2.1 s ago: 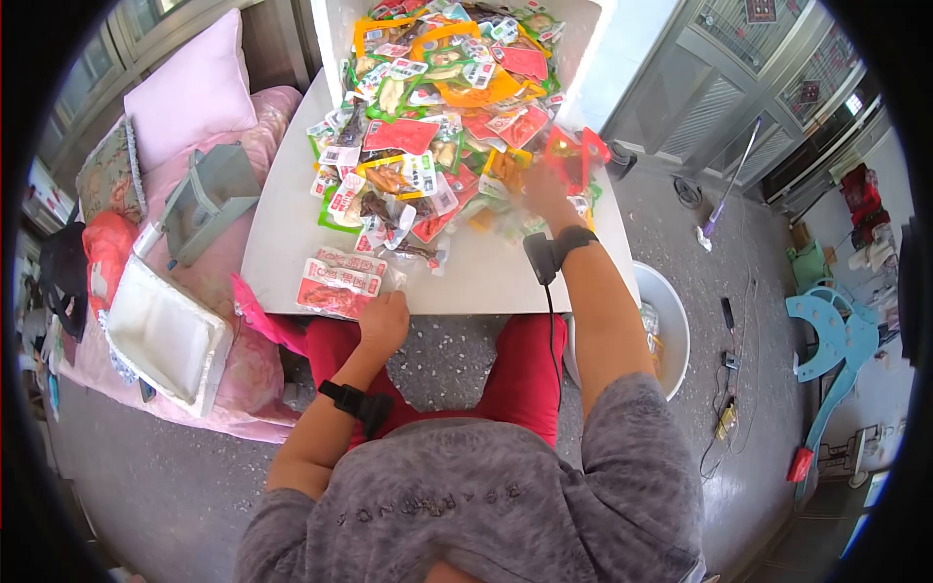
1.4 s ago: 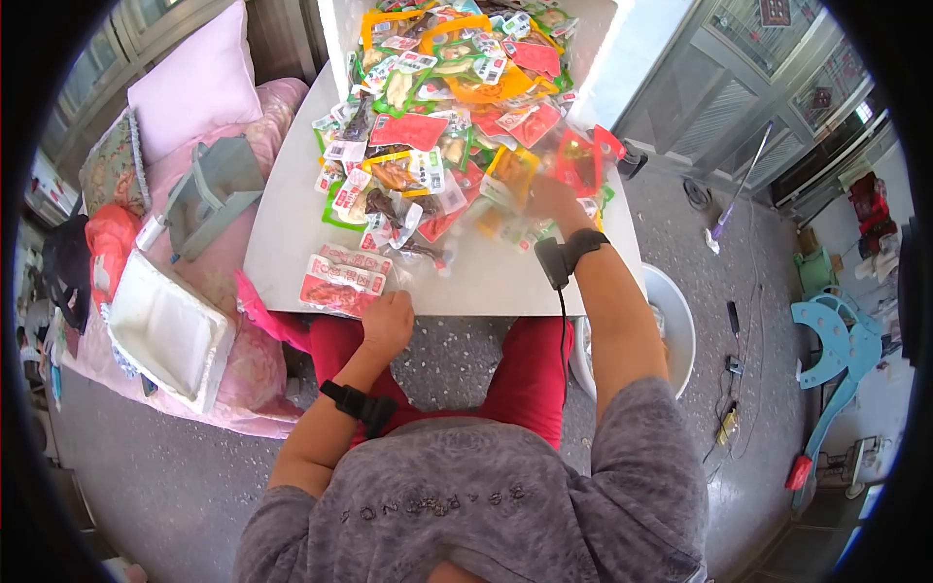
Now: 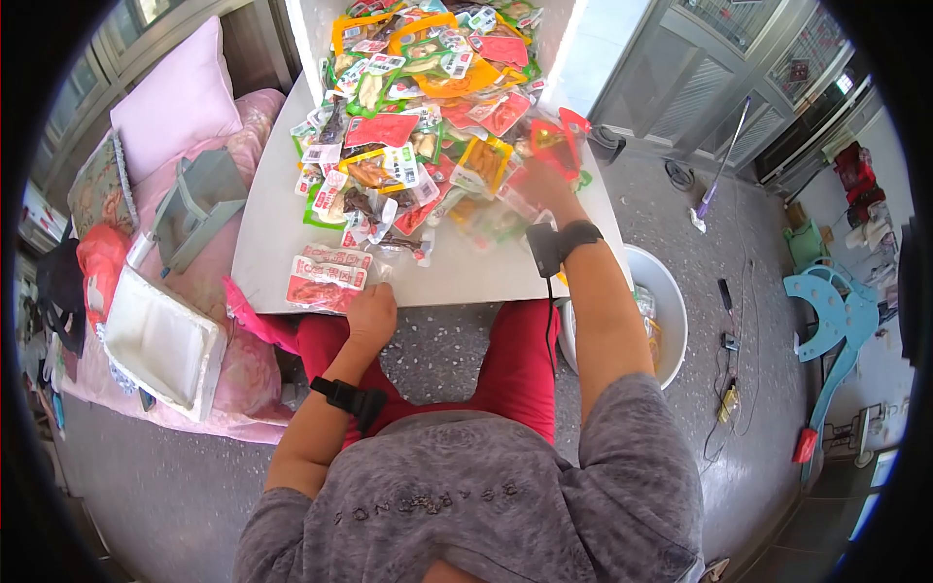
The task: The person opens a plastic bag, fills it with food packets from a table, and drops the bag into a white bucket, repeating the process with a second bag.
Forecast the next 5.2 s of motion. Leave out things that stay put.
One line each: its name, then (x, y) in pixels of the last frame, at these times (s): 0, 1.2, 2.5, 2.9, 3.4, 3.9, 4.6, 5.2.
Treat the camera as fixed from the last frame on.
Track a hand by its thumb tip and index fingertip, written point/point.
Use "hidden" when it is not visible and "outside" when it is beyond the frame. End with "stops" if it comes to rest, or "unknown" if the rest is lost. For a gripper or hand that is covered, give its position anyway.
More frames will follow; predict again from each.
clear zip bag with red packets: (332, 278) (330, 285) (339, 288) (336, 285) (337, 286) (335, 292) (335, 307) (379, 282)
red snack packet: (519, 189) (426, 285) (341, 287) (334, 282) (338, 283) (336, 291) hidden hidden
left hand: (389, 298)/(385, 297) (380, 290)/(375, 291) (386, 295)/(381, 293) (385, 300)/(380, 297) (391, 337)/(383, 314) (347, 326)/(348, 316) (297, 276)/(303, 268) (326, 260)/(336, 256)
right hand: (518, 182)/(525, 175) (452, 272)/(448, 265) (383, 288)/(377, 287) (393, 292)/(390, 291) (420, 283)/(423, 270) (409, 276)/(402, 260) (404, 275)/(400, 270) (436, 264)/(434, 262)

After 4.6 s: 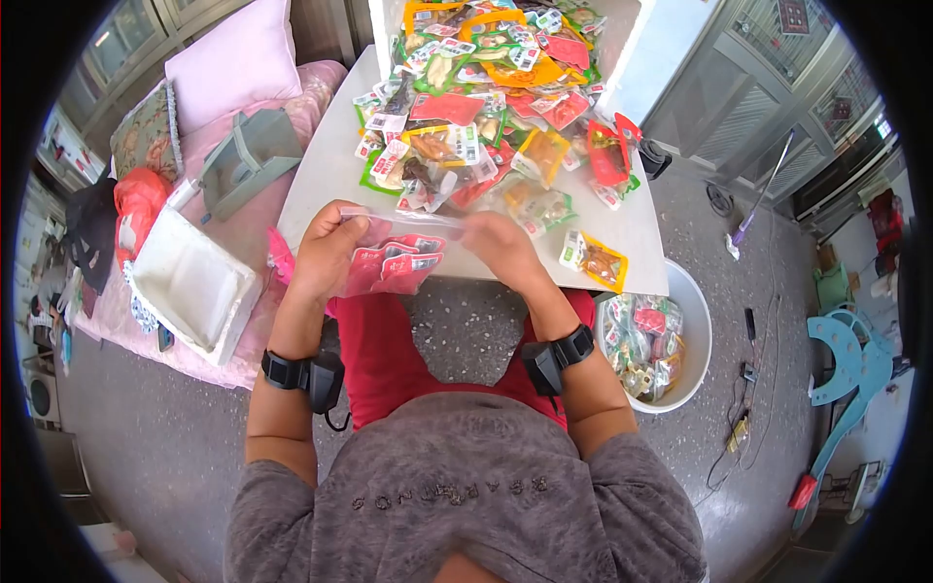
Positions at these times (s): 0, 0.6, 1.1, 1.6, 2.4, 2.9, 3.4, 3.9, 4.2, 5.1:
clear zip bag with red packets: (394, 254) (441, 240) (467, 253) (509, 272) (501, 290) (504, 294) (505, 296) (513, 296) (513, 299) (616, 340)
left hand: (362, 218)/(369, 211) (389, 210)/(400, 208) (402, 220)/(411, 218) (417, 237)/(428, 231) (426, 262)/(438, 258) (427, 263)/(439, 259) (427, 264)/(439, 260) (440, 273)/(449, 268) (439, 272)/(448, 268) (484, 342)/(497, 333)
right hand: (465, 234)/(461, 229) (496, 230)/(493, 229) (512, 241)/(511, 243) (528, 267)/(528, 265) (529, 289)/(529, 288) (534, 287)/(535, 288) (535, 289)/(537, 289) (545, 285)/(548, 287) (550, 281)/(554, 272) (590, 347)/(577, 340)

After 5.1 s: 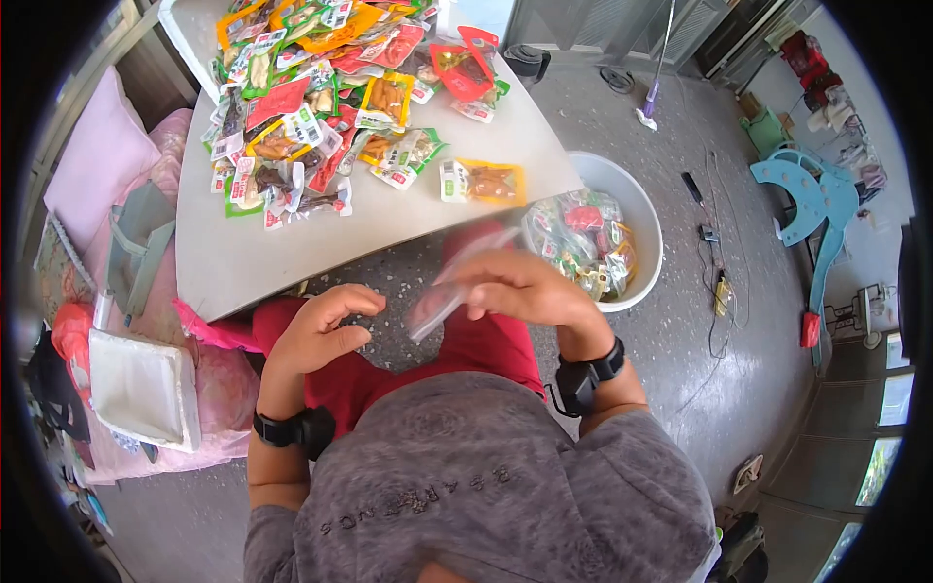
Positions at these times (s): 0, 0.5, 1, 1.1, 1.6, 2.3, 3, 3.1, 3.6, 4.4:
clear zip bag with red packets: (459, 286) (629, 251) (603, 241) (598, 238) (570, 233) (559, 235) stops
yellow snack packet with white label: (483, 182) (483, 182) (483, 182) (483, 182) (483, 182) (483, 182) (481, 133) stops
left hand: (365, 329)/(375, 314) (313, 327)/(310, 318) (308, 325)/(304, 317) (308, 324)/(304, 316) (306, 326)/(301, 319) (299, 328)/(296, 322) (294, 331)/(290, 326) (293, 328)/(289, 324) (238, 384)/(245, 359) unknown
right hand: (477, 290)/(462, 285) (650, 232)/(653, 246) (619, 247)/(619, 252) (616, 241)/(616, 244) (619, 257)/(624, 254) (537, 197)/(539, 190) (469, 174)/(466, 165) (446, 206)/(442, 198) (445, 264)/(440, 257) (437, 262)/(434, 255)

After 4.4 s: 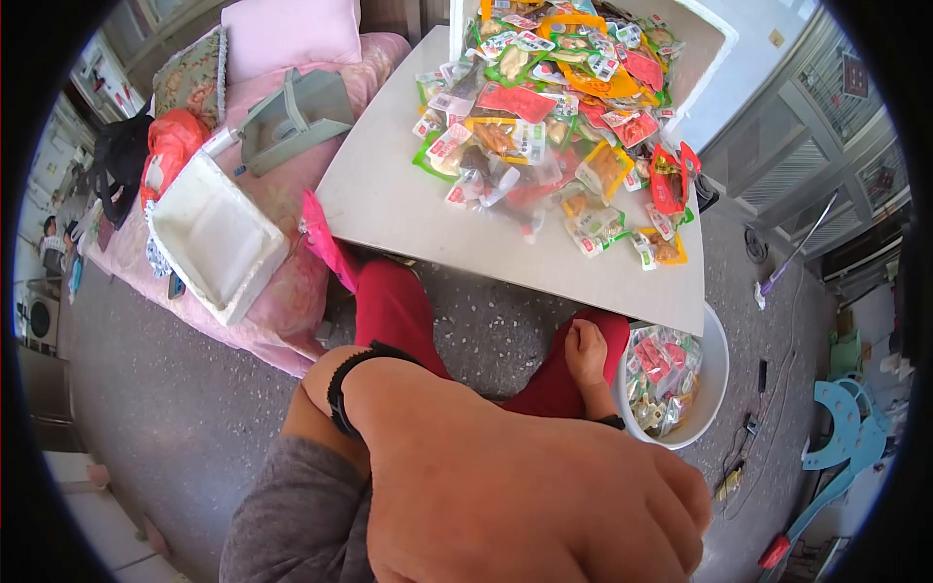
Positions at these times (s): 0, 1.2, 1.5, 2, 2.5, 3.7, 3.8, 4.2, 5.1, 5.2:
left hand: outside (538, 307)/(558, 297) (435, 280)/(431, 278) (447, 312)/(435, 312) (473, 325)/(462, 322) (466, 336)/(463, 337) (465, 336)/(463, 337) (467, 338)/(465, 336) stops
right hand: (575, 330)/(576, 323) (569, 326)/(569, 318) (556, 322)/(556, 315) (542, 334)/(542, 332) stops

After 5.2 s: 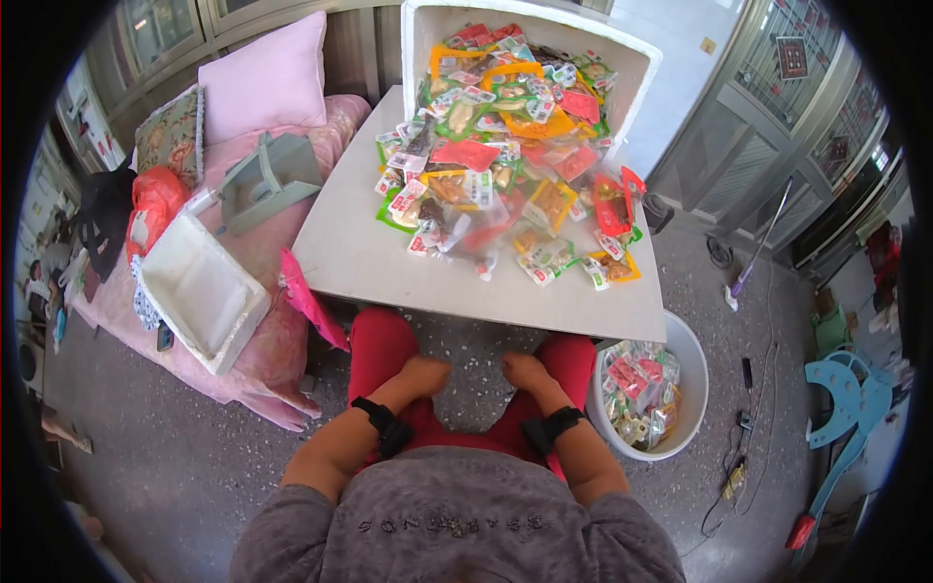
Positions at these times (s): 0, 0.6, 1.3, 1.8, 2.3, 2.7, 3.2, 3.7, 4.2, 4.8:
left hand: (443, 378)/(439, 376) (442, 377)/(442, 376) (444, 379)/(443, 378) (444, 379)/(445, 378) (444, 379)/(441, 379) (445, 379)/(441, 379) (452, 383)/(457, 371) (453, 407)/(461, 396) (462, 406)/(464, 394) (453, 399)/(462, 389)
right hand: (504, 366)/(505, 364) (504, 367)/(504, 362) (504, 367)/(504, 364) (504, 368)/(503, 364) (504, 368)/(503, 364) (504, 364)/(504, 359) (494, 372)/(496, 360) (462, 400)/(462, 393) (465, 393)/(467, 389) (478, 392)/(476, 383)

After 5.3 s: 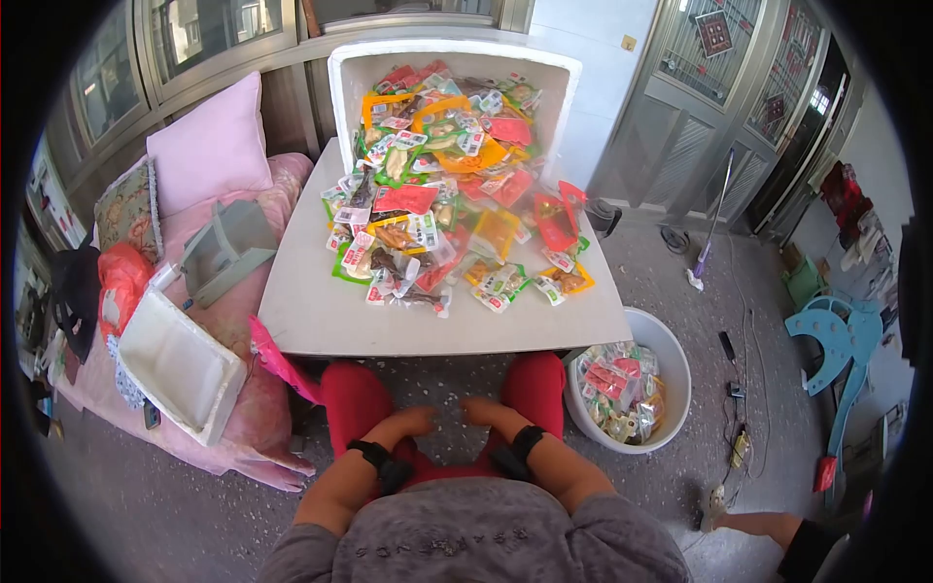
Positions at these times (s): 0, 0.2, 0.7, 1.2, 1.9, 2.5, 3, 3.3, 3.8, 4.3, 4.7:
left hand: (433, 428)/(436, 415) (434, 427)/(437, 411) (431, 427)/(433, 411) (431, 428)/(433, 411) (430, 428)/(432, 412) (430, 428)/(433, 411) (432, 429)/(434, 412) (434, 427)/(436, 411) (403, 371)/(407, 361) (406, 381)/(409, 372) (407, 381)/(409, 371)
right hand: (465, 416)/(460, 408) (463, 415)/(461, 410) (467, 414)/(463, 407) (467, 416)/(463, 405) (463, 416)/(463, 407) (463, 417)/(462, 407) (463, 416)/(464, 406) (462, 415)/(462, 405) (460, 367)/(452, 326) (475, 474)/(435, 449) (442, 430)/(412, 410)

